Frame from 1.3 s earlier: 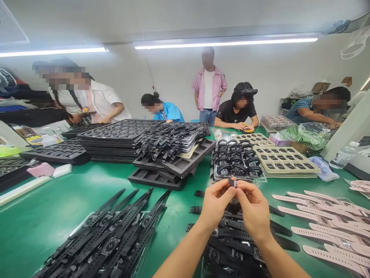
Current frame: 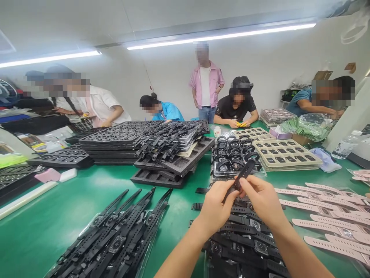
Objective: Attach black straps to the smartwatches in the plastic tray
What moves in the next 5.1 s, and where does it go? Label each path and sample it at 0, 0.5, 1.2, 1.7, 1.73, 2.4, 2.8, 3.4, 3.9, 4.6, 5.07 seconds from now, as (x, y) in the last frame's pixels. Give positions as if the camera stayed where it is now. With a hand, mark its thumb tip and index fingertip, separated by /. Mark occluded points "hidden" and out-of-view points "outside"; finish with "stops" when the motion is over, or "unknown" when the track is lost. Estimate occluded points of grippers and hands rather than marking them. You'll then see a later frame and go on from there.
black smartwatch with strap: (238, 185) (240, 183) (232, 194) (235, 192) (235, 193) (233, 221) (228, 224) (229, 230) (232, 226) (234, 240) (233, 238)
left hand: (235, 192)/(239, 180) (232, 195)/(240, 188) (229, 189)/(232, 189) (231, 193)/(233, 182) (232, 194)/(234, 184) (232, 227)/(232, 217) (230, 228)/(230, 216) (234, 235)/(234, 224) (231, 230)/(231, 217) (223, 234)/(230, 234) (227, 227)/(232, 231)
right hand: (239, 180)/(238, 190) (241, 177)/(238, 182) (230, 197)/(226, 185) (237, 190)/(236, 187) (237, 190)/(235, 184) (241, 214)/(234, 212) (238, 220)/(230, 220) (234, 224)/(229, 225) (235, 215)/(233, 217) (227, 233)/(229, 226) (228, 223)/(231, 222)

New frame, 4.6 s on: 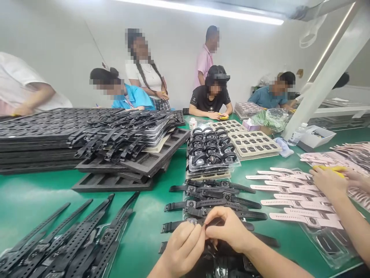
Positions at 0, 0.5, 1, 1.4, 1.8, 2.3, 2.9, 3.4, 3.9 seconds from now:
black smartwatch with strap: (210, 241) (210, 236) (213, 238) (211, 235) outside outside stops
black smartwatch with strap: (209, 268) (209, 268) (209, 268) (209, 268) (209, 268) (209, 268) (209, 268) (226, 274) (212, 202)
left hand: (198, 238)/(206, 235) (203, 227)/(208, 229) (206, 232)/(204, 242) (205, 235)/(202, 241) (179, 222)/(185, 220) (186, 222)/(191, 224) (194, 222)/(198, 225) (189, 225)/(195, 222) (197, 272)/(202, 253)
right hand: (203, 234)/(205, 226) (204, 223)/(207, 220) (206, 227)/(207, 226) unknown

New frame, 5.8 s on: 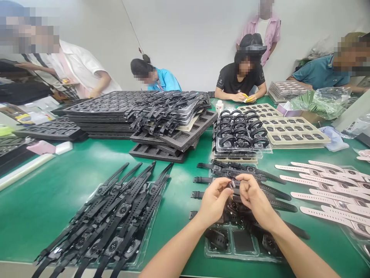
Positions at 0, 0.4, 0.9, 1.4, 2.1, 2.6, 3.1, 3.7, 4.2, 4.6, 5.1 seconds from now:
black smartwatch with strap: (236, 195) (233, 195) (236, 199) (236, 199) (236, 212) (245, 207) (235, 199) (238, 191) (238, 198) (237, 205) (239, 202)
left hand: (232, 188)/(232, 183) (230, 189)/(232, 183) (230, 191)/(235, 183) (235, 193)/(237, 184) (238, 197)/(240, 209) (249, 210)/(250, 218) (234, 196)/(239, 184) (234, 194)/(237, 188) (236, 192)/(238, 190) (238, 195)/(244, 207) (239, 195)/(239, 193)
right hand: (248, 184)/(234, 184) (236, 188)/(235, 189) (239, 188)/(237, 185) (237, 189)/(239, 185) (236, 193)/(234, 198) (252, 175)/(248, 178) (232, 191)/(228, 182) (241, 180)/(234, 183) (239, 183)/(236, 188) (236, 186)/(241, 195) (236, 187)/(241, 190)

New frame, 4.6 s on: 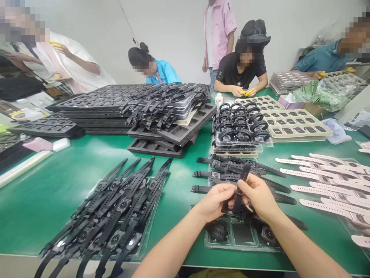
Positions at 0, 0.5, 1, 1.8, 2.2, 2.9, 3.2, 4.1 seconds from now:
black smartwatch with strap: (236, 199) (238, 195) (239, 184) (228, 187) (238, 186) (235, 187) (233, 188) (232, 187)
left hand: (237, 189)/(243, 201) (238, 189)/(239, 187) (231, 191)/(239, 186) (229, 181)/(228, 179) (232, 191)/(231, 174) (230, 187)/(232, 180) (233, 192)/(235, 182) (230, 189)/(231, 180)
right hand: (235, 180)/(241, 189) (236, 181)/(240, 184) (239, 175)/(239, 175) (230, 192)/(227, 178) (238, 181)/(238, 182) (239, 180)/(237, 177) (239, 183)/(231, 177) (239, 181)/(232, 181)

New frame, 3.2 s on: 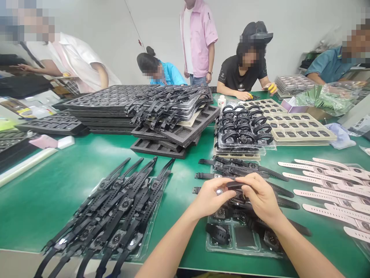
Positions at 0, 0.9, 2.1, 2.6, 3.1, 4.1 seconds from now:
left hand: (236, 195)/(238, 185) (233, 192)/(235, 183) (233, 189)/(234, 182) (232, 190)/(236, 186) (232, 188)/(233, 182) (229, 189)/(237, 185)
right hand: (243, 186)/(235, 179) (242, 183)/(235, 183) (240, 186)/(236, 186) (238, 188)/(233, 190) (239, 186)/(237, 188) (237, 188)/(241, 186)

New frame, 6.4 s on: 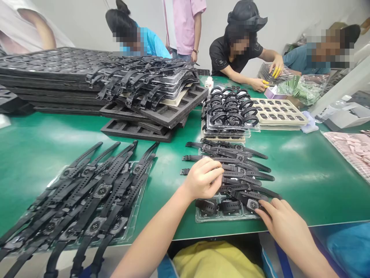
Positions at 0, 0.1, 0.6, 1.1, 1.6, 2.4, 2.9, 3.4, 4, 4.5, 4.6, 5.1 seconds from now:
black smartwatch with strap: (253, 204) (254, 204) (254, 165) (210, 161) (223, 162) (228, 161) (227, 162) (226, 164) (221, 161) (223, 166) (223, 166) (223, 170)
left hand: (220, 174)/(225, 176) (220, 174)/(226, 177) (226, 172)/(230, 164) (204, 153)/(208, 150) (223, 172)/(225, 160) (225, 171)/(225, 164) (219, 162)/(218, 157) (225, 167)/(223, 166) (218, 162)/(217, 155) (224, 167)/(222, 162) (226, 169)/(224, 163) (225, 172)/(225, 172)
right hand: (256, 207)/(258, 205) (251, 205)/(255, 206) (248, 171)/(248, 177) (238, 172)/(234, 165) (223, 161)/(224, 163) (230, 158)/(234, 161) (239, 155)/(223, 152) (228, 156)/(227, 163) (226, 159)/(222, 162) (226, 161)/(222, 167) (226, 161)/(222, 167) (224, 168)/(217, 162)

